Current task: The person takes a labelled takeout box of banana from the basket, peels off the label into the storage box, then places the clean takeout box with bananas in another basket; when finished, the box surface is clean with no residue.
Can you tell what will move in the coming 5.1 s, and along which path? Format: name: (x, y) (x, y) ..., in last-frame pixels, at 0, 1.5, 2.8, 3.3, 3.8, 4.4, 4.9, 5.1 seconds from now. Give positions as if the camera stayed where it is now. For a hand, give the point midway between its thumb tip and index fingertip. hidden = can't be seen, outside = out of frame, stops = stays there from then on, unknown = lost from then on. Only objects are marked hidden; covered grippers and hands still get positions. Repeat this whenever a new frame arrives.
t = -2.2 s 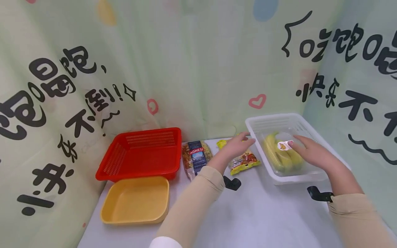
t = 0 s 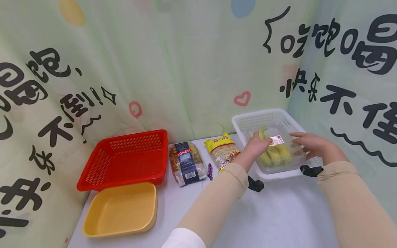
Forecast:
clear plastic box of bananas: (275, 147) (263, 127) (214, 156) (203, 169) (203, 183) (207, 194) stops
white banana label sticker: (275, 141) (261, 121) (212, 149) (201, 162) (201, 175) (205, 186) stops
left hand: (269, 134) (250, 121) (198, 151) (187, 161) (186, 168) (191, 175) (188, 171) (177, 167)
right hand: (293, 138) (284, 119) (237, 147) (236, 147) (233, 148) (225, 157) (227, 160) (231, 161)

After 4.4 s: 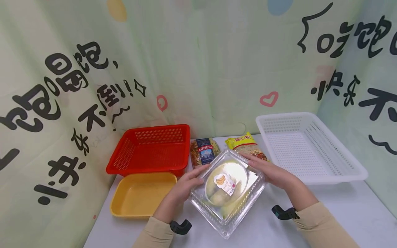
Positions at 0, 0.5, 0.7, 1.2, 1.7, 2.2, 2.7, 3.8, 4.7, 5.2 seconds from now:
clear plastic box of bananas: (228, 191) (229, 193) (229, 191) (227, 183) (224, 184) (225, 189) hidden (224, 191) stops
left hand: (212, 171) (209, 167) (199, 161) (198, 168) (198, 170) (199, 174) unknown
right hand: (248, 157) (250, 159) (253, 161) (259, 163) (257, 167) (252, 166) unknown

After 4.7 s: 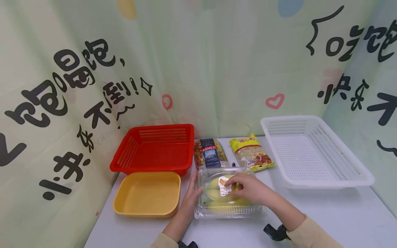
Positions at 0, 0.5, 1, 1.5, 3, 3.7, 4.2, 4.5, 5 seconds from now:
white banana label sticker: (225, 185) (224, 185) (224, 185) (223, 182) stops
right hand: (232, 190) (233, 190) (233, 187) (232, 182) (232, 178) (231, 178) (231, 175) stops

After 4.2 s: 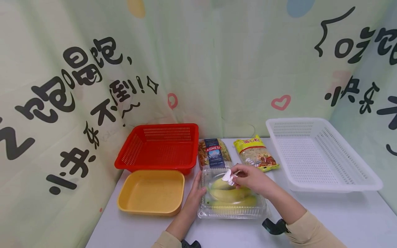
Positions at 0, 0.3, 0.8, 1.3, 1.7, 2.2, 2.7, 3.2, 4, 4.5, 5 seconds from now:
white banana label sticker: (229, 178) (227, 179) (227, 180) (226, 182) (227, 182) (227, 182) (227, 182) (227, 181) (227, 181) (226, 176) (214, 168)
right hand: (235, 176) (233, 175) (233, 176) (233, 178) (233, 178) (232, 177) (232, 178) (233, 178) (232, 178) (232, 173) (220, 166)

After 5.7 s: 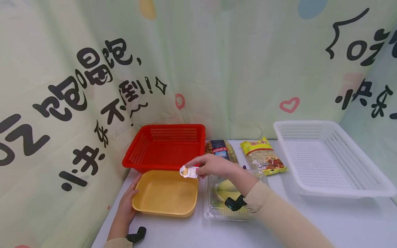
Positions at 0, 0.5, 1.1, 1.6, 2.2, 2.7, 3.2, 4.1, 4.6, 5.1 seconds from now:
white banana label sticker: (189, 172) (172, 178) (162, 184) (159, 189) (159, 191) (161, 193) (163, 192) stops
right hand: (196, 169) (180, 176) (170, 182) (167, 186) (168, 188) (170, 190) (172, 191) (173, 192) (182, 178) (211, 171)

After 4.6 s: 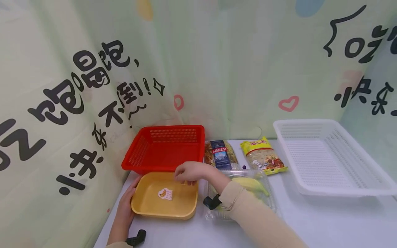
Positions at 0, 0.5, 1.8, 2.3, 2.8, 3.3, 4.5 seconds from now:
left hand: (144, 180) (151, 178) (215, 175) (217, 177) (214, 179) (214, 180) (214, 176)
right hand: (181, 180) (210, 172) (269, 168) (267, 170) (267, 171) unknown

